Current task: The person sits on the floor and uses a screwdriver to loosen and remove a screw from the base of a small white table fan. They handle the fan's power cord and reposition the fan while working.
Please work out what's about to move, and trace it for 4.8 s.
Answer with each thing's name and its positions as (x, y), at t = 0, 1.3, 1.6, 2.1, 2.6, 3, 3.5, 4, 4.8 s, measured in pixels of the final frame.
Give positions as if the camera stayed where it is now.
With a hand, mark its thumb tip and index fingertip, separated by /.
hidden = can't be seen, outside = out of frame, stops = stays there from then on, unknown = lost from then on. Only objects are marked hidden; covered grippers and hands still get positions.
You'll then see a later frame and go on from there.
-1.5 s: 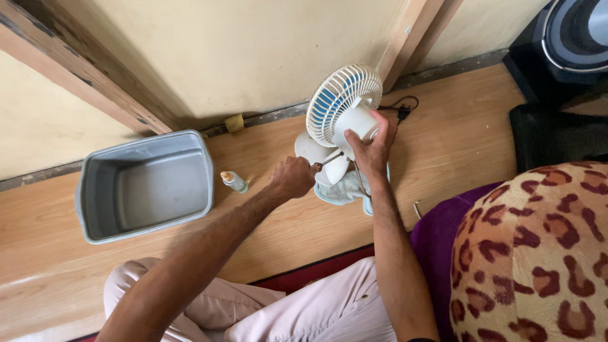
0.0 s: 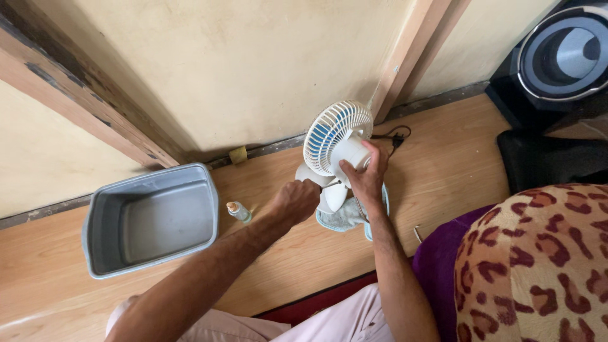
left hand: (310, 196)/(304, 196) (322, 194)/(313, 193) (313, 202)/(318, 188) (316, 202)/(313, 201) (312, 202)/(309, 191) (310, 208)/(308, 203) (323, 200)/(312, 194) (317, 204)/(312, 195) (323, 207)/(319, 211)

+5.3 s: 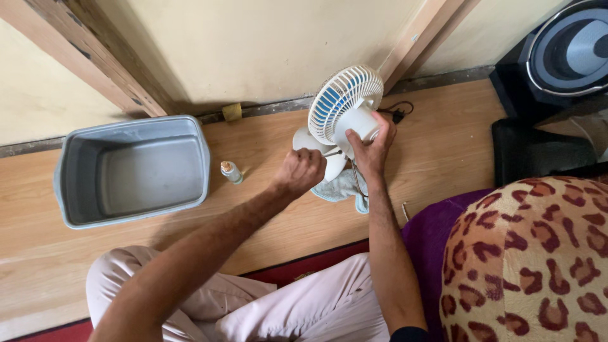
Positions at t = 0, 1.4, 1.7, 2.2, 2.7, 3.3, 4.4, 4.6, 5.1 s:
brown-handled screwdriver: (324, 158) (317, 156) (315, 156) (317, 160) (313, 159) (312, 165) (313, 166) (314, 168) (313, 172)
left hand: (308, 164)/(310, 159) (309, 164)/(306, 153) (313, 161)/(305, 159) (318, 163)/(307, 166) (306, 164)/(304, 161) (310, 169)/(303, 170) (306, 172)/(298, 170) (311, 173)/(301, 176) (306, 178)/(306, 183)
right hand: (347, 133)/(373, 114) (351, 145)/(375, 114) (353, 153)/(371, 117) (355, 150)/(376, 113) (349, 148)/(365, 106) (346, 147)/(361, 108) (347, 151)/(363, 111) stops

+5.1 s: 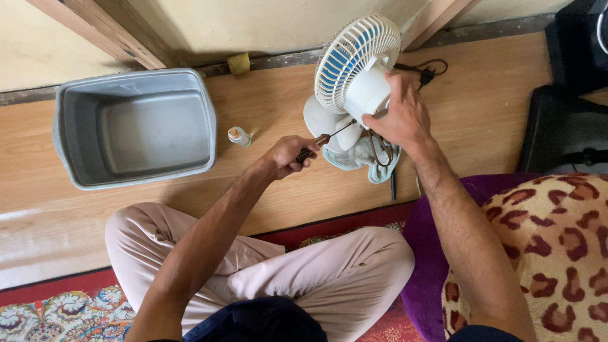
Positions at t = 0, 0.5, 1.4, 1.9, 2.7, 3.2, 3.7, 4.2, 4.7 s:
left hand: (316, 146)/(315, 150) (318, 141)/(305, 144) (321, 134)/(310, 133) (320, 139)/(312, 158) (316, 144)/(321, 137) (314, 141)/(317, 132) (325, 140)/(327, 155) (328, 165)/(320, 159) (314, 145)/(310, 130)

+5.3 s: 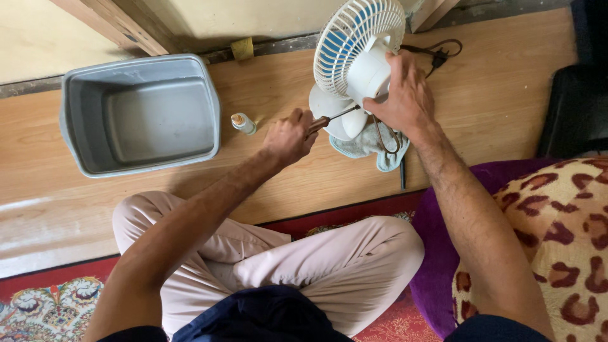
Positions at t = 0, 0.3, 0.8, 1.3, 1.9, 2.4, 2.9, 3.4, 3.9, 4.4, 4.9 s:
left hand: (314, 135)/(306, 121) (320, 123)/(313, 141) (324, 138)/(311, 131) (318, 127)/(313, 112) (325, 137)/(320, 140) (323, 128)/(328, 145) (315, 141)/(311, 122) (315, 131)/(305, 125) (313, 136)/(314, 142) (314, 131)/(301, 120) (319, 139)/(308, 142)

